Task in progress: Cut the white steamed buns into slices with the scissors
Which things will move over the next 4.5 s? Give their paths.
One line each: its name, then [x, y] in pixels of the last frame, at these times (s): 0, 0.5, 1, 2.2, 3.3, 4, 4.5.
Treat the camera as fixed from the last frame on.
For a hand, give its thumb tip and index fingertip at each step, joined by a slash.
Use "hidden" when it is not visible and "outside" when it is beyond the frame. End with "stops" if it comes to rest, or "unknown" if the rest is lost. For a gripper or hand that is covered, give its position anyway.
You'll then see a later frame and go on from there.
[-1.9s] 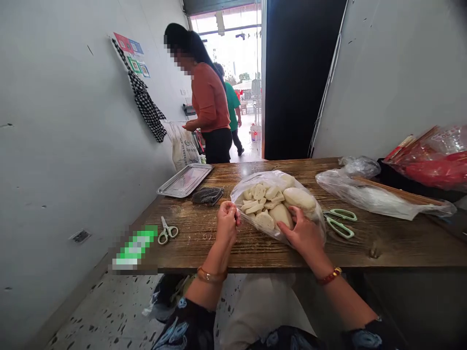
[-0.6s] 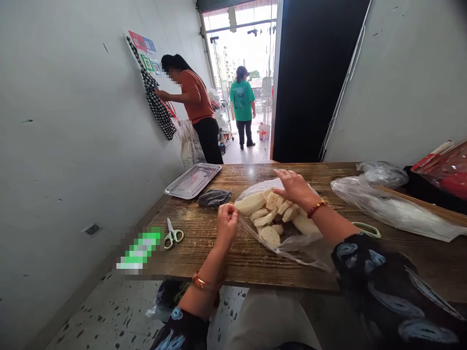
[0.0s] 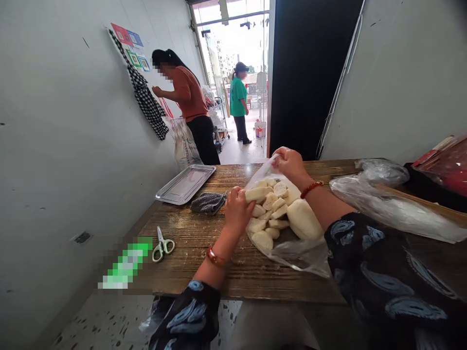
white steamed bun: [304, 220] [309, 212] [313, 214] [298, 224] [346, 212] [262, 239] [259, 238]
white steamed bun: [256, 193] [249, 195] [242, 194] [249, 205] stops
white steamed bun: hidden [308, 229] [308, 229] [308, 229] [308, 229] [307, 219] [313, 215]
clear plastic bag of buns: [283, 214] [280, 212] [275, 210] [276, 213] [279, 218] [275, 214] [275, 214]
left hand: [253, 203]/[249, 194] [248, 200]/[245, 192] [237, 200]/[232, 194] [250, 217]/[238, 200] [302, 267]/[299, 253] [256, 243]/[259, 231] [256, 242]/[259, 230]
right hand: [275, 159]/[270, 160] [306, 204]/[301, 190] [314, 224]/[309, 205] [297, 221]/[297, 211] [338, 204]/[337, 196] [308, 227]/[303, 217] [315, 225]/[310, 213]

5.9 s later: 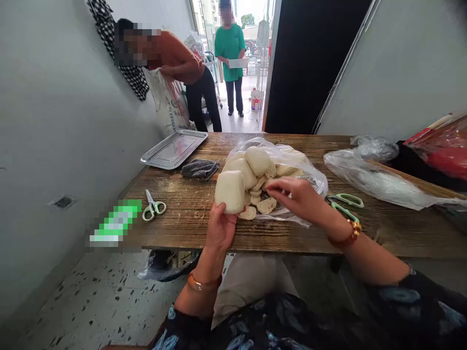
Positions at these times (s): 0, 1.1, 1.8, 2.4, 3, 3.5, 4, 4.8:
white steamed bun: [230, 192] [239, 197] [226, 197] [235, 185] [260, 196] [277, 200] [284, 217] [289, 217]
left hand: [225, 201]/[226, 187] [237, 203]/[237, 196] [224, 204]/[223, 196] [235, 194]/[233, 184] [259, 203]/[256, 192] [278, 216]/[272, 195] [290, 223]/[285, 202] [296, 215]/[290, 201]
right hand: [269, 192]/[266, 191] [277, 219]/[272, 218] [271, 224]/[265, 220] [275, 221]/[268, 218] [304, 210]/[319, 217] [297, 217]/[293, 196] [295, 227]/[288, 206] [356, 220]/[353, 214]

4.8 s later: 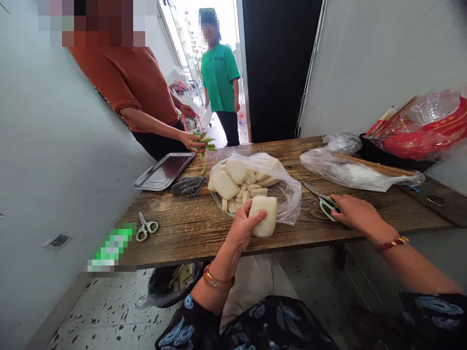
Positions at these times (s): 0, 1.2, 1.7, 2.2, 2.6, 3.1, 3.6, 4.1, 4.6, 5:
large green-handled scissors: [322, 201] [320, 230] [321, 232] [310, 228] [308, 226] [307, 223] stops
left hand: [266, 213]/[265, 202] [263, 216]/[263, 204] [266, 214]/[263, 208] [271, 215]/[269, 206] [274, 217]/[271, 207] [273, 213]/[270, 203] [273, 212]/[271, 204] [268, 211]/[269, 205] [273, 215]/[271, 208] [273, 214]/[271, 208]
right hand: [333, 211]/[330, 207] [316, 242]/[309, 219] [320, 248]/[307, 216] [314, 252]/[294, 213] [312, 255]/[290, 213] [312, 256]/[289, 212] [305, 232]/[292, 216] [310, 246]/[292, 211] [306, 252]/[285, 211] [302, 235]/[287, 214]

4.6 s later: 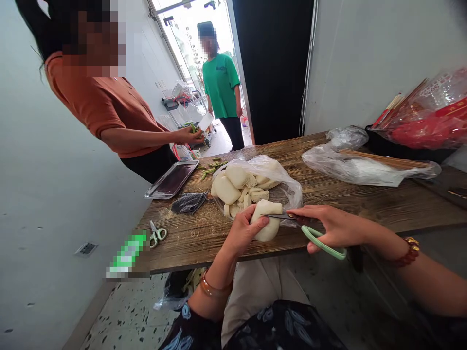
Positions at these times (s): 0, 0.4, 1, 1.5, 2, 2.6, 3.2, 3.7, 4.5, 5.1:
large green-handled scissors: [302, 224] [302, 224] [301, 222] [298, 220] [314, 213] [321, 229] [316, 229] [314, 229] [310, 227] [306, 225]
right hand: [306, 256]/[285, 213] [302, 238]/[287, 217] [303, 246]/[285, 211] [295, 229]/[284, 212] [306, 223]/[299, 203] [321, 254]/[302, 212] [318, 257]/[295, 215] [311, 242]/[298, 223] [312, 252]/[294, 214] [303, 240]/[291, 216]

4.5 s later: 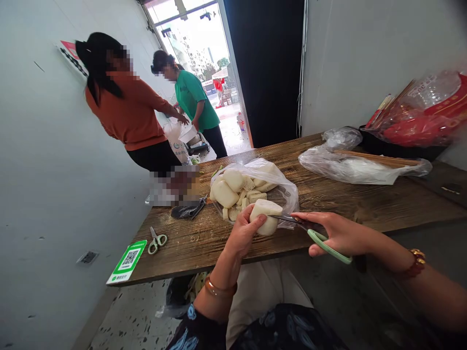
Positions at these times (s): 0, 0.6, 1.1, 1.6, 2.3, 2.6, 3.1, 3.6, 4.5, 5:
white steamed bun: [266, 217] [266, 218] [267, 215] [266, 213] [268, 210] [268, 211] [258, 208] [261, 210] [261, 214] [262, 214]
large green-handled scissors: [306, 227] [303, 227] [304, 223] [296, 219] [301, 218] [295, 216] [303, 209] [311, 222] stops
left hand: [265, 216]/[268, 207] [271, 217]/[270, 210] [262, 209]/[267, 205] [266, 208]/[267, 204] [267, 206]/[269, 202] [272, 208]/[271, 203] [249, 197]/[256, 198] [261, 210]/[258, 197] [264, 216]/[257, 198] [260, 213]/[262, 203]
right hand: [309, 253]/[290, 215] [300, 241]/[288, 217] [304, 242]/[289, 213] [293, 235]/[283, 210] [298, 233]/[288, 211] [294, 227]/[285, 208] [297, 218]/[293, 206] [310, 243]/[295, 210] [304, 241]/[291, 218] [303, 237]/[294, 216]

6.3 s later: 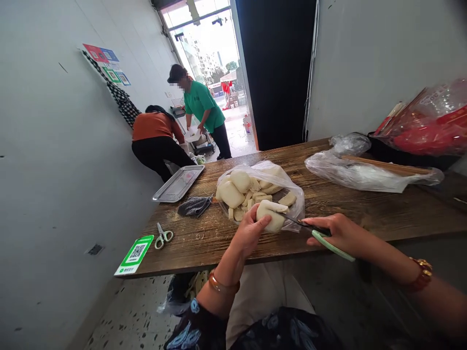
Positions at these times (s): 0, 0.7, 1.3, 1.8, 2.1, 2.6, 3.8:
white steamed bun: [271, 217] [274, 218] [271, 214] [269, 213] [263, 208] stops
large green-handled scissors: [311, 229] [304, 229] [302, 227] [296, 218] [302, 218] [312, 226] [308, 227]
left hand: [269, 216]/[272, 206] [274, 217]/[275, 213] [270, 212]/[271, 207] [269, 209]/[269, 205] [256, 202]/[260, 200] [264, 209]/[262, 200] [261, 210]/[264, 203]
right hand: [307, 241]/[298, 225] [302, 247]/[290, 219] [299, 241]/[290, 219] [289, 225]/[284, 218] [298, 226]/[292, 212] [310, 246]/[297, 214] [303, 239]/[296, 222]

